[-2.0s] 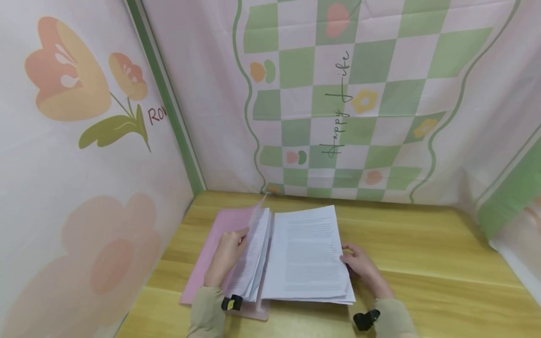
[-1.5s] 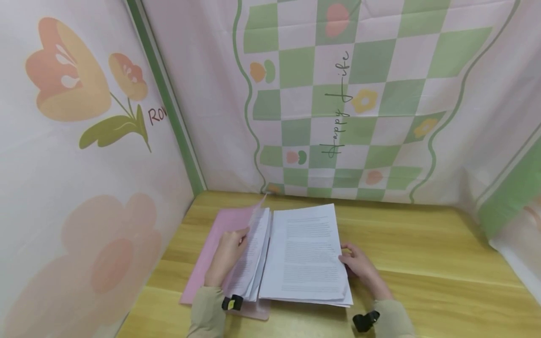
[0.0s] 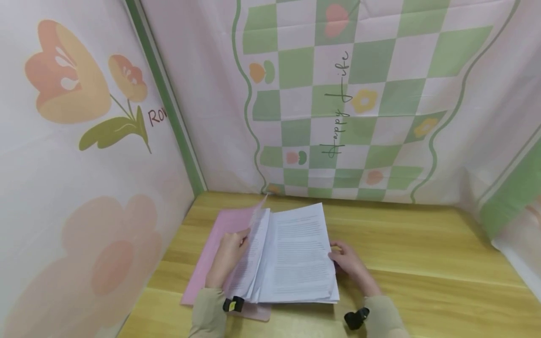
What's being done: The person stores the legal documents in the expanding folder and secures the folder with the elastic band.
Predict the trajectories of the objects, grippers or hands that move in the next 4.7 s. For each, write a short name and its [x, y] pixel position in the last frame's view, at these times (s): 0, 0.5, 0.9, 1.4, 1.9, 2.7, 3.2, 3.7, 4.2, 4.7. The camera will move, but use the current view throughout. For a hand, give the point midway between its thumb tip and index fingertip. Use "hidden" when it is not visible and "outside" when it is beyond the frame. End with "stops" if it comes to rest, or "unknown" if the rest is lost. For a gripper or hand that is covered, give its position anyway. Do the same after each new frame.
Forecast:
stack of white printed documents: [294, 254] [291, 255] [290, 260] [287, 259] [286, 259] [283, 262] [282, 262] [282, 260] [279, 260] [275, 260]
right hand: [339, 252] [334, 253] [333, 256] [331, 254] [329, 253] [324, 257] [324, 255] [324, 255] [319, 254] [309, 254]

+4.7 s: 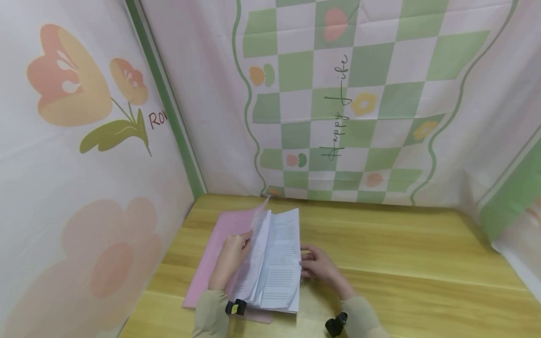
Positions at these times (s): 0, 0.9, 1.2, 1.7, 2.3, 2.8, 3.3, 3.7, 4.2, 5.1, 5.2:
pink expanding folder: [238, 265] [242, 266] [245, 266] [248, 265] [252, 265] [255, 265] [259, 266] [260, 266] [262, 266] [268, 265] [269, 265]
stack of white printed documents: [276, 262] [280, 266] [283, 267] [288, 265] [291, 264] [292, 264] [295, 264] [296, 264] [297, 266] stops
left hand: [263, 238] [268, 239] [271, 241] [275, 241] [279, 239] [282, 243] [288, 244] [290, 244] [293, 244] [302, 247] [304, 246]

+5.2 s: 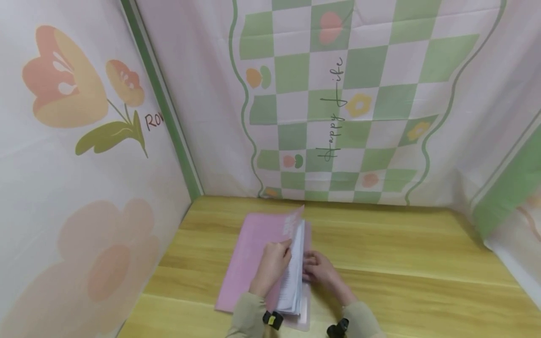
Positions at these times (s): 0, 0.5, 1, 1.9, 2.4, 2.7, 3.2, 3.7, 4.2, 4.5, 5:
pink expanding folder: [266, 266] [268, 266] [270, 265] [273, 266] [274, 265] [275, 265] [281, 265] [291, 269] stops
left hand: [301, 246] [304, 245] [309, 258] [315, 278] [307, 274] [298, 269] [304, 268] [315, 272] [310, 276] stops
right hand: [315, 261] [315, 263] [319, 265] [346, 260] [342, 262] [337, 266] [326, 264] [331, 262] [332, 265] [332, 264] [321, 267]

